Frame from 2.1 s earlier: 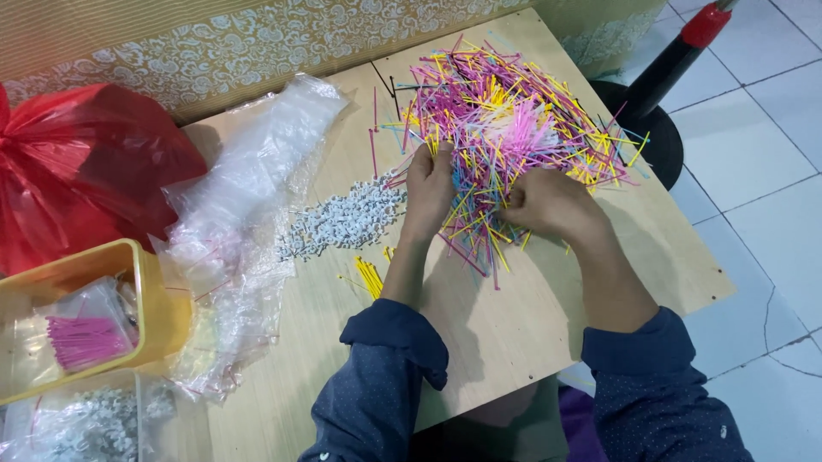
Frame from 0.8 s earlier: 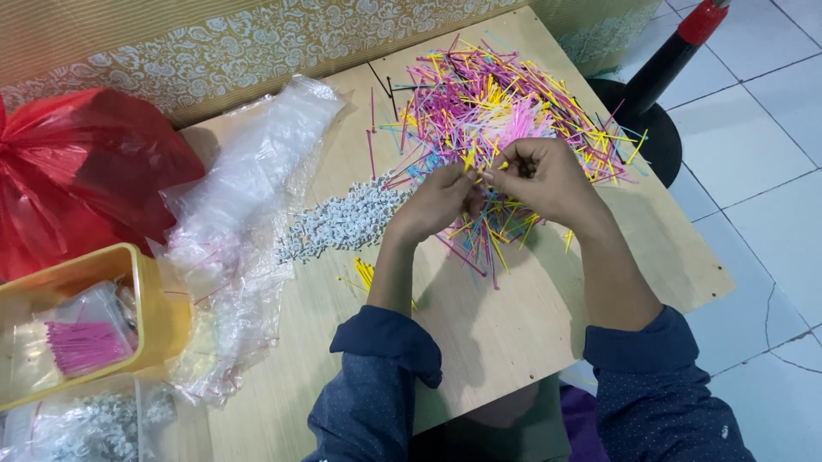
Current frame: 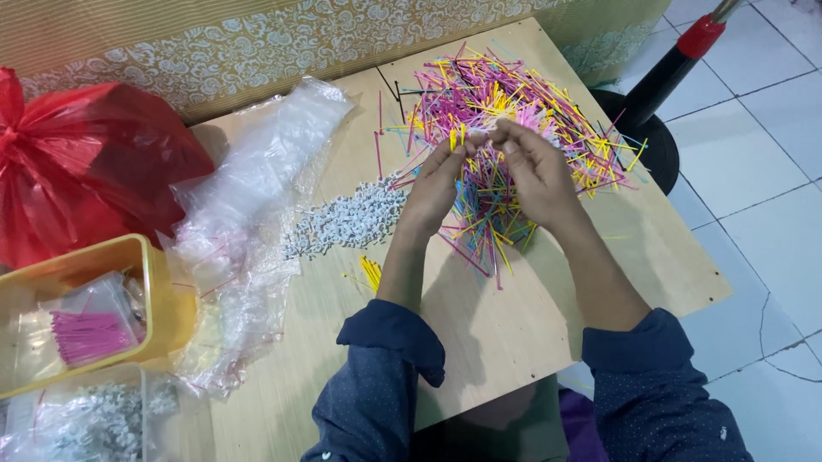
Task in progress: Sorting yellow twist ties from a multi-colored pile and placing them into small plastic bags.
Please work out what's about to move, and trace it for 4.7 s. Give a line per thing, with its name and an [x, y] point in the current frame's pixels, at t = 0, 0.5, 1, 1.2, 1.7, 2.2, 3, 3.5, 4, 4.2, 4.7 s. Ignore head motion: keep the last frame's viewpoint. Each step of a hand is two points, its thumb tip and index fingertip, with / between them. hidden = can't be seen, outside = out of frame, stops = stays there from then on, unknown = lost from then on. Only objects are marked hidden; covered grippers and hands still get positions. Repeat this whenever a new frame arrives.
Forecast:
small bunch of yellow twist ties: [456, 141] [449, 206] [427, 288] [430, 300] [417, 274] hidden hidden hidden hidden hidden hidden
small bunch of yellow twist ties: hidden hidden hidden hidden hidden hidden [471, 198] [474, 224] [486, 201] [499, 204] [480, 192]
bundle of yellow twist ties: [372, 273] [372, 273] [372, 273] [372, 273] [372, 273] [406, 282] stops
left hand: [460, 144]/[479, 149] [451, 216]/[471, 218] [403, 267]/[424, 243] [419, 280]/[435, 261] [389, 305]/[369, 287] [401, 309]/[386, 281] [485, 203]/[482, 194] [464, 194]/[474, 191] [494, 196]/[501, 192] [510, 200]/[517, 200] [481, 189]/[503, 188]
right hand: [509, 144]/[496, 123] [451, 236]/[444, 240] [438, 301]/[444, 327] [439, 308]/[440, 328] [421, 286]/[425, 298] [414, 294]/[422, 284] [482, 210]/[477, 206] [510, 256]/[519, 245] [521, 233]/[522, 233] [515, 234]/[512, 232] [511, 224]/[519, 227]

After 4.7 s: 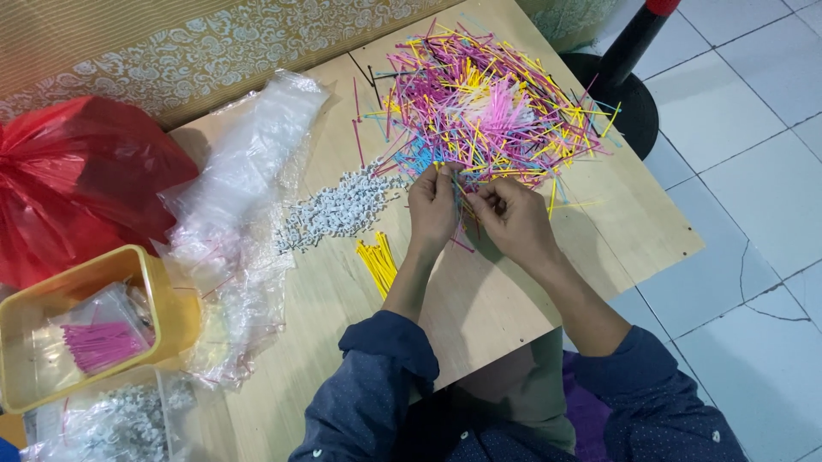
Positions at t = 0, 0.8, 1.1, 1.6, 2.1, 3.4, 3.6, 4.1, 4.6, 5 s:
small bunch of yellow twist ties: [441, 169] [418, 140] [427, 142] [416, 141] [437, 145] [430, 151] [425, 148] [425, 152] [424, 147] [435, 136]
left hand: [441, 167]/[461, 164] [416, 141]/[437, 136] [436, 135]/[455, 141] [424, 145]/[437, 138] [462, 151]/[464, 135] [448, 137]/[465, 154] [445, 133]/[460, 147] [448, 147]/[453, 153] [443, 131]/[461, 143] [441, 144]/[446, 155]
right hand: [470, 198]/[478, 201] [468, 134]/[479, 128] [468, 105]/[465, 102] [485, 145]/[483, 137] [468, 122]/[464, 122] [476, 96]/[474, 94] [461, 118]/[459, 113] [481, 97]/[480, 91] [474, 158]/[469, 152] [472, 135]/[486, 135]

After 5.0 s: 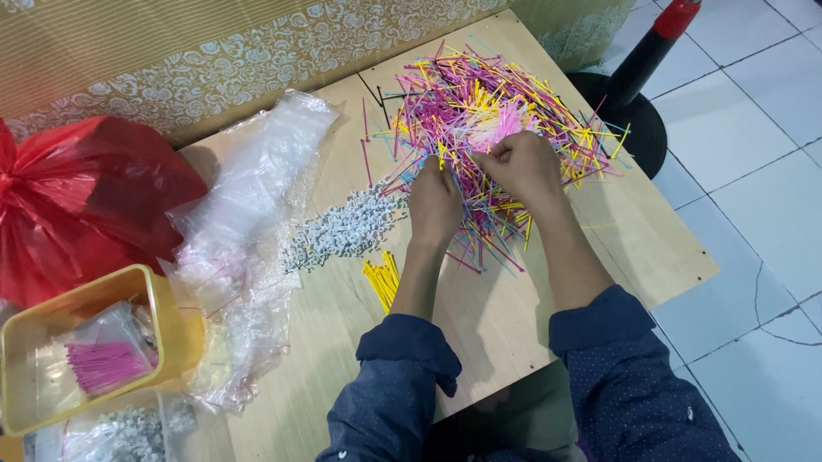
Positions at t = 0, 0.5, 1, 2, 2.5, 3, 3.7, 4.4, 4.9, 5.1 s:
small bunch of yellow twist ties: [441, 160] [426, 160] [445, 169] [414, 165] [421, 160] [445, 164] [445, 168] [416, 144] stops
left hand: [447, 168]/[452, 178] [428, 169]/[447, 165] [472, 167]/[476, 163] [418, 166]/[437, 167] [436, 154]/[449, 155] [471, 166]/[472, 167] [465, 167]/[471, 175] [420, 150]/[439, 164] [417, 154]/[436, 156] [423, 159]/[436, 157]
right hand: [477, 159]/[491, 158] [478, 155]/[481, 153] [467, 153]/[468, 153] [458, 160]/[459, 165] [473, 123]/[470, 127] [466, 140]/[467, 154] [468, 126]/[466, 135] [477, 158]/[479, 159] [476, 160]/[473, 159] [489, 133]/[485, 137]

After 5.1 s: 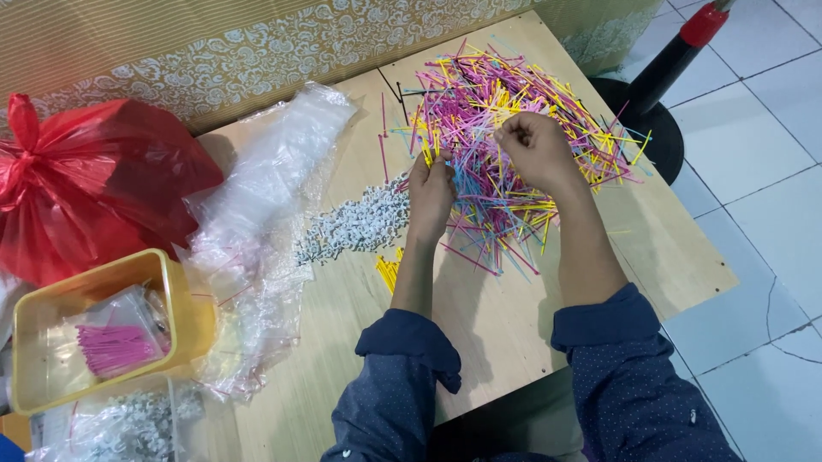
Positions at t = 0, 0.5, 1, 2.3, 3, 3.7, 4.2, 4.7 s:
small bunch of yellow twist ties: [430, 149] [458, 159] [428, 157] [452, 150] [454, 184] hidden hidden hidden
bundle of yellow twist ties: [389, 271] [389, 271] [389, 271] [389, 271] [389, 271] [419, 289] [417, 285] [414, 284]
left hand: [438, 158]/[451, 157] [477, 157]/[481, 176] [455, 143]/[456, 151] [461, 143]/[479, 151] [464, 184]/[480, 192] [398, 301]/[389, 274] [407, 300]/[391, 275] [402, 295]/[382, 269]
right hand: [506, 136]/[502, 139] [500, 111]/[499, 126] [463, 154]/[465, 152] [471, 166]/[456, 146] [468, 216]/[462, 237] [440, 298]/[437, 294] [439, 305]/[436, 282] [434, 312]/[436, 285]

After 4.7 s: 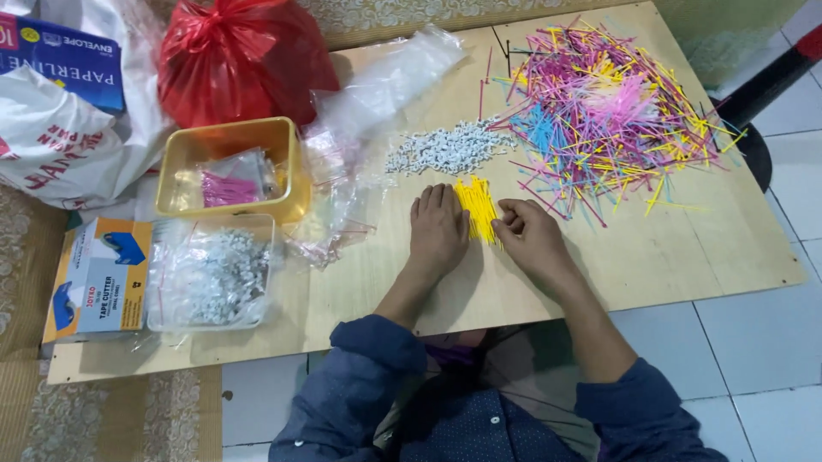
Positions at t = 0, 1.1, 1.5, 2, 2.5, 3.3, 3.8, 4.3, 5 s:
bundle of yellow twist ties: [478, 209] [479, 212] [479, 212] [479, 212] [479, 212] [479, 212] [479, 212] [479, 198] [481, 192]
small clear plastic bag: hidden [367, 78] [420, 78] [428, 152] [409, 117] [420, 150] [425, 142] [414, 158] [416, 156]
left hand: [468, 211]/[453, 190] [394, 149]/[386, 134] [394, 132]/[372, 111] [411, 151]/[414, 138] [413, 141]/[426, 142] [403, 149]/[402, 129] [441, 174]/[438, 161] [433, 189]/[434, 192] [431, 195]/[434, 191]
right hand: [494, 227]/[500, 209] [395, 44]/[389, 38] [464, 65]/[464, 66] [433, 77]/[426, 83] unknown

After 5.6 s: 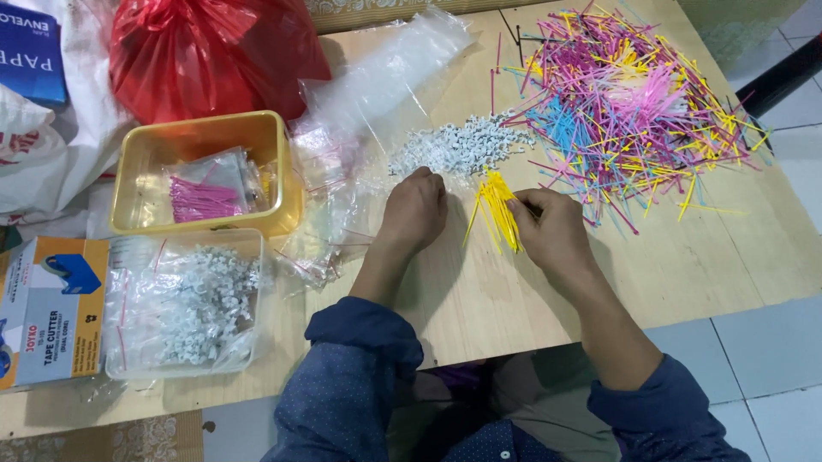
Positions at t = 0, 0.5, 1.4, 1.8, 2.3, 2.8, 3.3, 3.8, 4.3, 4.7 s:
bundle of yellow twist ties: [500, 210] [472, 199] [453, 203] [449, 199] [438, 211] [442, 214] [429, 198] [451, 222] [449, 227] [442, 229]
left hand: [438, 199]/[440, 197] [441, 183]/[444, 182] [448, 176]/[456, 175] [438, 175]/[450, 175] [432, 177]/[444, 170] [429, 201]/[430, 203] [441, 198]/[442, 200] [431, 203]/[427, 207] [433, 207]/[430, 208] [434, 203]/[435, 207]
right hand: [510, 203]/[504, 206] [482, 208]/[479, 208] [496, 210]/[522, 203] [482, 219]/[515, 211] [505, 217]/[511, 213] [507, 212]/[507, 211] [455, 216]/[450, 218] [505, 237]/[524, 216] [482, 222]/[485, 223] [451, 208]/[454, 213]

